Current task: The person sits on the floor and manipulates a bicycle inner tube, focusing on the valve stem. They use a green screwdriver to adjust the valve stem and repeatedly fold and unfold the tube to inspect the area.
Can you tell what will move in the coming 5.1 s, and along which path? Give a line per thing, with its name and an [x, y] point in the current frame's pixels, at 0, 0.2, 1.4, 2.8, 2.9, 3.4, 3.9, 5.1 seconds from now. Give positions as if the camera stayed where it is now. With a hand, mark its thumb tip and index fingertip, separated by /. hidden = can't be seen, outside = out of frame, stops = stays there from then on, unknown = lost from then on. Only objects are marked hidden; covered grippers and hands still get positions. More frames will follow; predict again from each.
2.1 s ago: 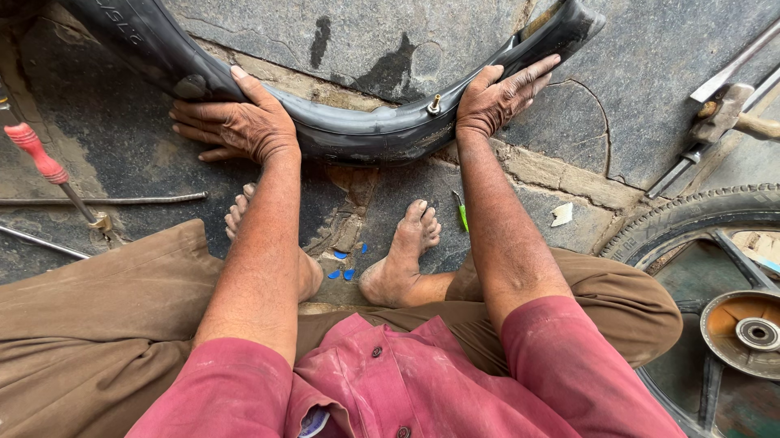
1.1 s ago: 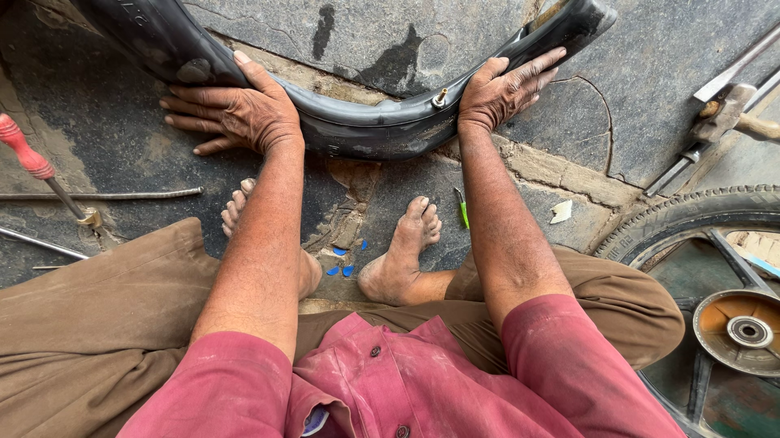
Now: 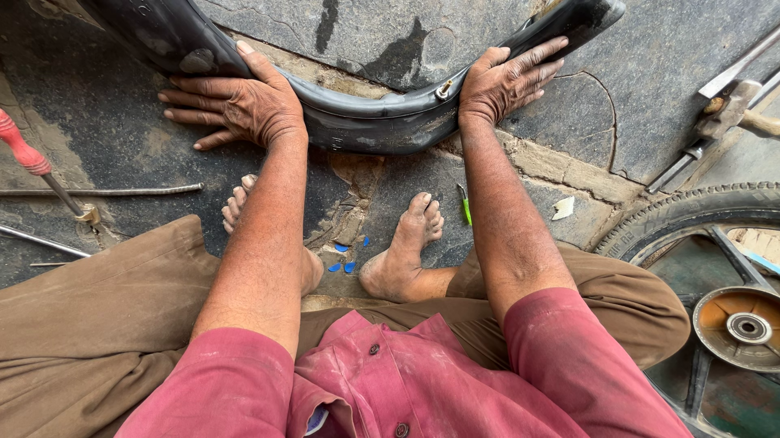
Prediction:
black rubber inner tube: [360, 123] [359, 124] [311, 75] [454, 390] [418, 268] [468, 311] [376, 248] [383, 254]
left hand: [245, 50]/[172, 76] [245, 52]/[172, 78] [135, 19]/[184, 35] [450, 407]/[491, 333] outside/[512, 386] outside [344, 199]/[353, 187] outside
right hand: [508, 52]/[564, 42] [507, 51]/[562, 42] [374, 121]/[372, 93] [414, 184]/[519, 123] [394, 180]/[520, 142] [468, 152]/[540, 127] [419, 213]/[405, 175] [421, 128]/[423, 124]

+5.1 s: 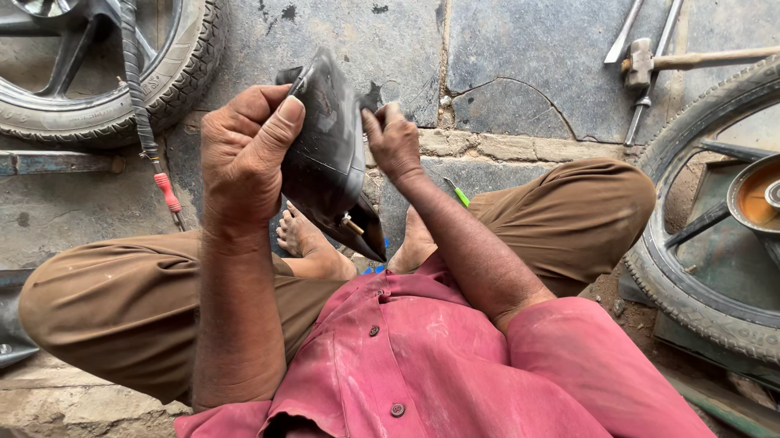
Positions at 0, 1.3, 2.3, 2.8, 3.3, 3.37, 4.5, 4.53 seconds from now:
black rubber inner tube: [328, 152] [191, 128] [344, 171] [329, 170] [364, 146] [365, 147] [367, 140] [367, 139]
left hand: [295, 103]/[308, 90] [62, 93]/[85, 114] [303, 122]/[317, 110] [242, 72]/[255, 86] [351, 114]/[337, 122] [363, 126]/[346, 122] [357, 150]/[345, 128] [357, 150]/[346, 127]
right hand: [363, 116]/[371, 120] [361, 156]/[366, 145] [347, 146]/[372, 90] [361, 162]/[346, 135] [374, 128]/[367, 121] [376, 126]/[371, 121] [387, 140]/[387, 152] [395, 126]/[394, 140]

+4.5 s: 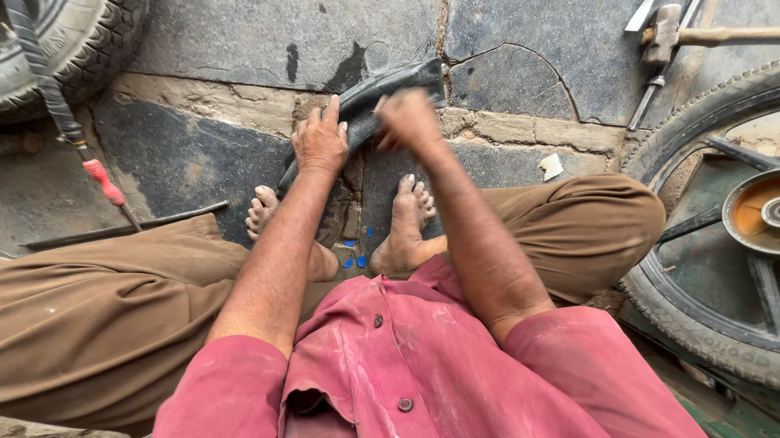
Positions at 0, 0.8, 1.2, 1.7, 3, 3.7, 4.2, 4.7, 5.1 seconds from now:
left hand: [345, 124]/[333, 95] [348, 119]/[334, 92] [347, 118]/[334, 91] [345, 116]/[332, 90] [344, 117]/[329, 91] [346, 118]/[331, 91] [363, 118]/[334, 103] [365, 114]/[357, 102] [356, 116]/[359, 106]
right hand: [391, 101]/[388, 117] [409, 57]/[418, 28] [409, 60]/[417, 31] [408, 58]/[415, 29] [408, 55]/[415, 34] [409, 52]/[418, 29] [386, 120]/[387, 128] [384, 108]/[380, 110] [416, 91]/[383, 100]

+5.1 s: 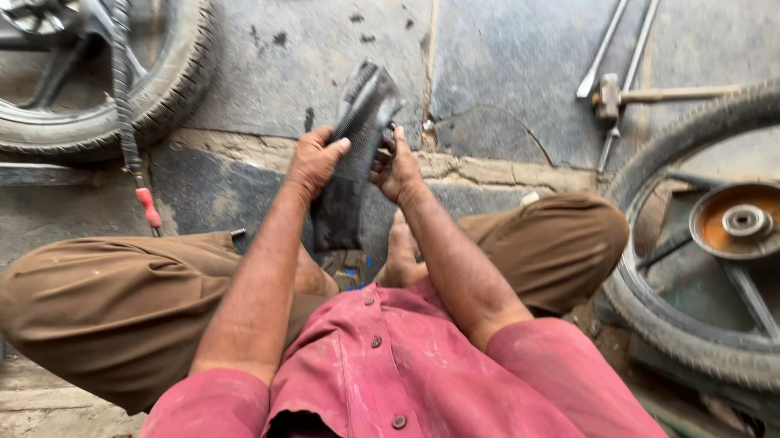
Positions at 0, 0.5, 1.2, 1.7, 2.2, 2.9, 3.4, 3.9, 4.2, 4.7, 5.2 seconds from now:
black rubber inner tube: [353, 156] [350, 161] [360, 145] [367, 98] [362, 102] [346, 112] [345, 112] [349, 134] [373, 128] [359, 144] [364, 150]
left hand: [348, 144]/[350, 138] [342, 154]/[340, 152] [361, 137]/[337, 129] [384, 110]/[316, 63] [412, 112]/[292, 18] [396, 119]/[283, 39] [391, 96]/[300, 39] [319, 84]/[263, 31] [378, 184]/[314, 101] [359, 165]/[341, 93] [362, 220]/[307, 127]
right hand: [397, 128]/[372, 138] [378, 157]/[375, 166] [367, 135]/[364, 136] [356, 135]/[353, 117] [341, 171]/[340, 151] [327, 177]/[336, 122] [329, 175]/[352, 107] [337, 166]/[342, 129] [390, 106]/[381, 89] [374, 142]/[366, 98] [394, 109]/[392, 91]

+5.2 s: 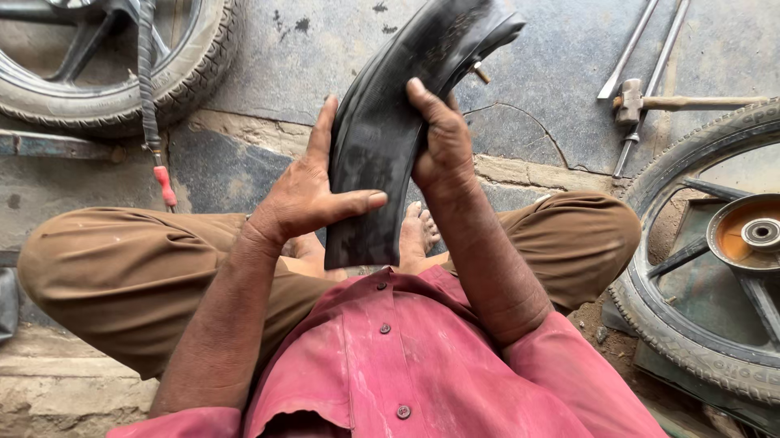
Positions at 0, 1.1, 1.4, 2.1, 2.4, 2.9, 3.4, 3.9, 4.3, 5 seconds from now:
black rubber inner tube: [384, 128] [374, 131] [362, 144] [354, 144] [328, 152] [320, 152] [320, 160] [314, 166] stops
left hand: [377, 200]/[326, 100] [322, 167]/[338, 162] [309, 154]/[314, 144] [363, 186]/[355, 148] [364, 189]/[353, 150] [282, 143]/[267, 154] [282, 153]/[276, 167] [277, 165]/[275, 176] stops
right hand: [418, 85]/[418, 68] [473, 97]/[452, 91] [432, 138]/[437, 137] [411, 132]/[425, 122] [348, 139]/[368, 113] [296, 183]/[298, 154] [333, 130]/[344, 122] [326, 134]/[324, 113] [326, 137]/[323, 119] [327, 136]/[326, 121]

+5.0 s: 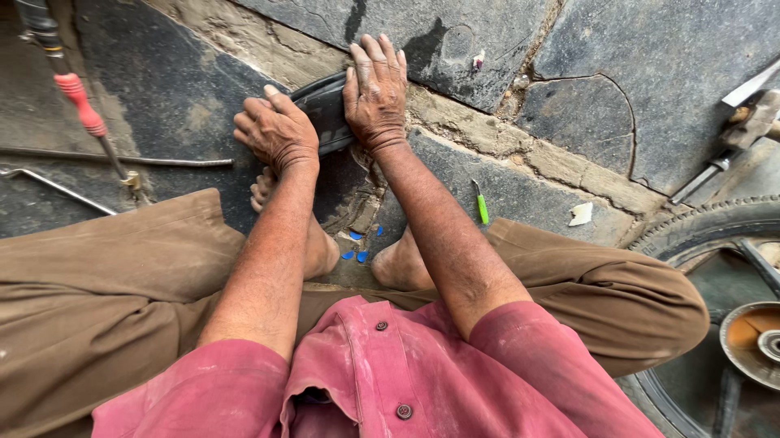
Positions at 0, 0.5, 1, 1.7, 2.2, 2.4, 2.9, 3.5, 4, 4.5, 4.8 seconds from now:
black rubber inner tube: [325, 112] [329, 132] [369, 124] [386, 240] [403, 222] [380, 223] [379, 250] [380, 252] [392, 259] [402, 211] [382, 188]
left hand: [271, 87]/[266, 106] [333, 137]/[283, 133] [354, 131]/[327, 146] [382, 277]/[398, 230] [398, 228]/[394, 202] [367, 217]/[383, 199] [364, 209]/[387, 214] [337, 199]/[386, 190] [335, 281]/[392, 220] [374, 255]/[381, 195] [370, 206]/[361, 175]
right hand: [353, 70]/[355, 44] [356, 69]/[361, 51] [434, 102]/[421, 106] [404, 255]/[422, 177] [448, 231]/[438, 179] [482, 250]/[496, 176] [402, 313]/[428, 273] [416, 307]/[438, 235] [425, 271]/[444, 233] [434, 228]/[463, 195] [423, 213]/[439, 178]

